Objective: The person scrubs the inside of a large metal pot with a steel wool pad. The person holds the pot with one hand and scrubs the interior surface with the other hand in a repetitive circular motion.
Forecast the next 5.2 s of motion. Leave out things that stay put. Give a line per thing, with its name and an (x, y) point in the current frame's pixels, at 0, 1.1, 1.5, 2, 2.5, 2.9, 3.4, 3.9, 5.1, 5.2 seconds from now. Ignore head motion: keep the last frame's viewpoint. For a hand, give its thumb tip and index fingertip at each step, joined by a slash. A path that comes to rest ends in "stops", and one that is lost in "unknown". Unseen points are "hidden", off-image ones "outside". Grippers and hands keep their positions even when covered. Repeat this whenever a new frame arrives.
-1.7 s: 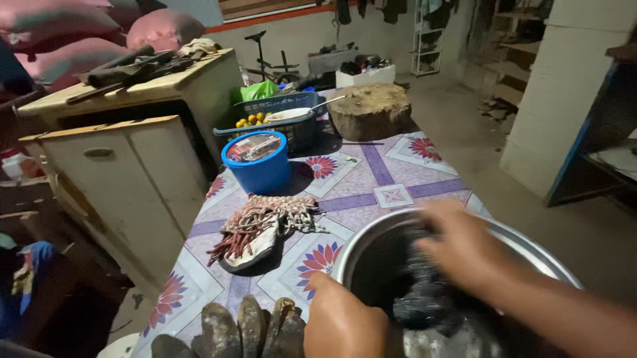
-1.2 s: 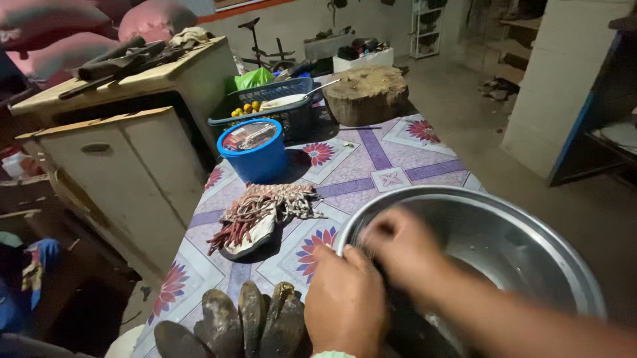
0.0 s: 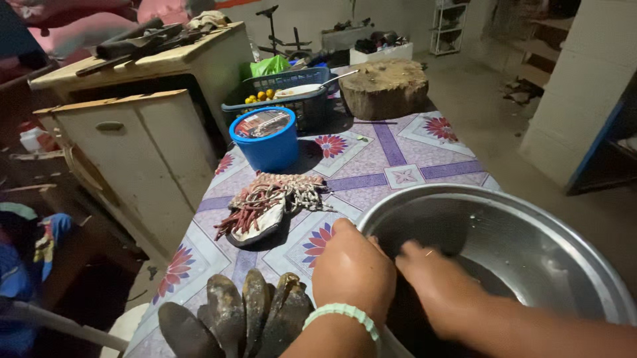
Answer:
large metal pot: (493, 283) (463, 284) (473, 289) (467, 294) (473, 296) (471, 296) (470, 289) (472, 298) (482, 300) (477, 297)
steel wool pad: hidden (400, 318) (408, 320) (417, 322) (442, 283) (426, 294) (420, 276) (423, 282) (433, 308) (460, 342)
left hand: (370, 241)/(349, 243) (353, 280)/(313, 249) (353, 285)/(323, 257) (350, 277)/(322, 250) (350, 280)/(324, 253) (352, 277)/(328, 255) (361, 282)/(333, 252) (359, 276)/(330, 247) (364, 275)/(342, 254) (368, 270)/(343, 252)
right hand: (414, 280)/(400, 262) (423, 325)/(387, 288) (417, 342)/(378, 311) (437, 335)/(393, 299) (450, 305)/(415, 277) (433, 306)/(400, 276) (421, 293)/(413, 274) (425, 294)/(410, 267) (439, 322)/(414, 296) outside/(462, 343)

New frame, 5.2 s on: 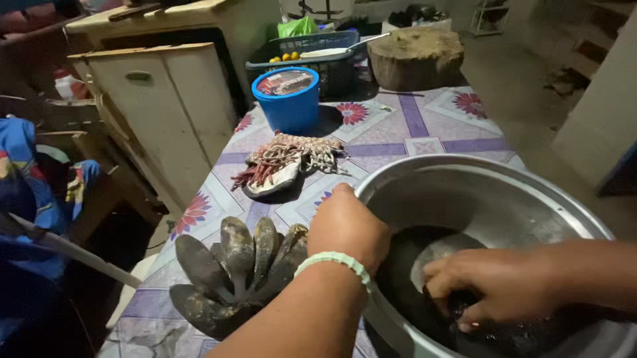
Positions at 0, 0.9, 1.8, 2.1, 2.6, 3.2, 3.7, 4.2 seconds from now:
steel wool pad: (463, 308) (461, 314) (420, 249) (426, 259) (438, 277) (452, 299) (433, 254) (440, 258)
right hand: (477, 328)/(464, 309) (435, 292)/(408, 255) (406, 252)/(404, 226) (390, 271)/(380, 255) (373, 278)/(362, 275) (416, 249)/(423, 231) (427, 264)/(419, 239) (435, 267)/(425, 243)

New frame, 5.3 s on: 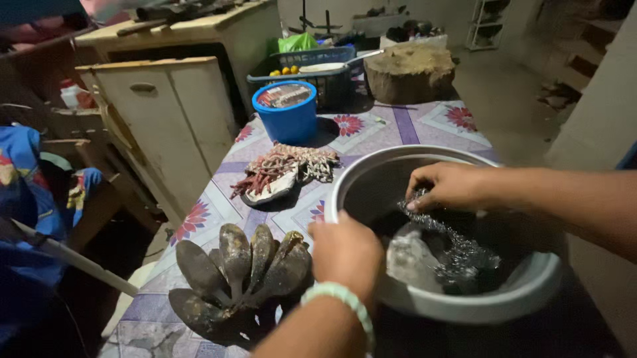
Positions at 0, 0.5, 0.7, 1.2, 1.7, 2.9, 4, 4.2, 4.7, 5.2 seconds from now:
large metal pot: (443, 234) (451, 234) (450, 242) (468, 256) (452, 240) (453, 247) (461, 253) (460, 252) (466, 258) (467, 257)
steel wool pad: (448, 244) (466, 253) (457, 248) (417, 254) (402, 246) (412, 267) (404, 273) (427, 235) (429, 242) (422, 267)
left hand: (344, 218)/(328, 231) (349, 209)/(324, 196) (347, 237)/(331, 234) (373, 188)/(347, 191) (351, 219)/(337, 222) (355, 228)/(346, 227) (355, 232)/(344, 234) (353, 232)/(344, 235) (355, 229)/(345, 233) (363, 224)/(354, 229)
right hand: (411, 214)/(413, 204) (425, 217)/(424, 214) (432, 221)/(432, 209) (417, 261)/(403, 248) (399, 247)/(397, 234) (412, 270)/(409, 255) (408, 274)/(405, 262) (418, 246)/(423, 236) (424, 248)/(427, 242) (419, 279)/(414, 261)

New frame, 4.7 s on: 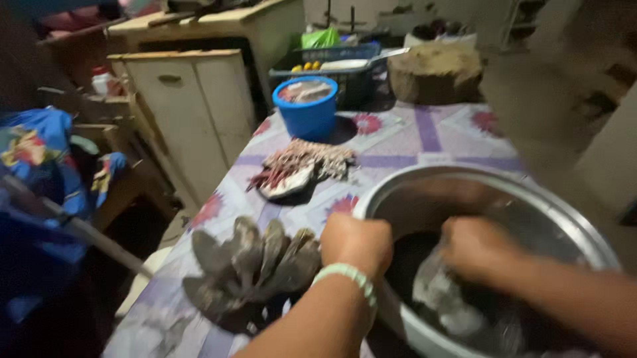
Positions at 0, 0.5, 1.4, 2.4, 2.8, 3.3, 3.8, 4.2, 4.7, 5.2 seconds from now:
large metal pot: (486, 268) (488, 268) (495, 268) (487, 262) (471, 253) (467, 246) (465, 245) (470, 247) (481, 248) (477, 236)
steel wool pad: (446, 249) (437, 274) (423, 260) hidden hidden hidden hidden (415, 262) (422, 281) (431, 280)
left hand: (371, 232)/(361, 235) (379, 227)/(369, 231) (382, 204)/(368, 230) (379, 206)/(367, 232) stops
right hand: (441, 255)/(443, 248) (433, 286)/(428, 267) (426, 265)/(411, 244) (413, 264)/(410, 255) (413, 264)/(407, 258) (400, 260)/(398, 259) (411, 258)/(415, 254) (413, 271)/(400, 256) (422, 285)/(412, 276) (415, 289)/(397, 261)

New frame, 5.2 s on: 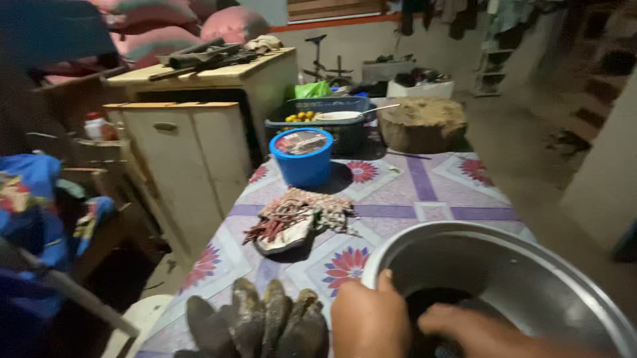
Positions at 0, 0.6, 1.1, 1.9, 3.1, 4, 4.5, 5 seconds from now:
large metal pot: (493, 303) (488, 292) (490, 293) (481, 288) (494, 300) (477, 311) (478, 316) (486, 317)
steel wool pad: (446, 348) (465, 313) (443, 328) (452, 306) (429, 336) (399, 333) (414, 325) (427, 319)
left hand: (383, 270)/(365, 298) (383, 275)/(364, 298) (388, 275)/(369, 301) (382, 274)/(366, 298) (387, 275)/(366, 299) (358, 262)/(322, 255) (369, 315)/(340, 304) (369, 304)/(349, 287)
right hand: outside/(407, 325) (480, 332)/(462, 293) (443, 333)/(435, 313) (463, 319)/(460, 303) (424, 346)/(397, 325) (404, 344)/(382, 319) (402, 345)/(390, 310) (398, 354)/(382, 318)

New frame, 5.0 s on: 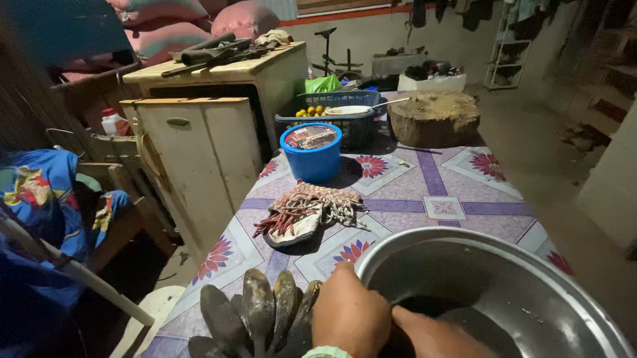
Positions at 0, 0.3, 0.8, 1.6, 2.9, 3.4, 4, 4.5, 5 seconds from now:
large metal pot: (488, 306) (488, 307) (486, 307) (484, 314) (483, 310) (487, 311) (493, 322) (504, 333) (498, 330)
steel wool pad: (431, 308) (437, 305) (453, 306) hidden (450, 302) (437, 312) (420, 333) (419, 347) hidden
left hand: (373, 292)/(354, 276) (371, 260)/(360, 273) (375, 263)/(360, 275) (371, 262)/(356, 276) (369, 261)/(358, 276) (370, 262)/(355, 273) (375, 264)/(359, 272) (382, 263)/(363, 274) (376, 262)/(359, 274)
right hand: (402, 341)/(386, 306) (440, 312)/(439, 288) (467, 313)/(452, 285) outside/(402, 343) (449, 322)/(447, 302) (443, 325)/(432, 295) (421, 342)/(402, 307) (426, 339)/(409, 317) (403, 320)/(400, 305)

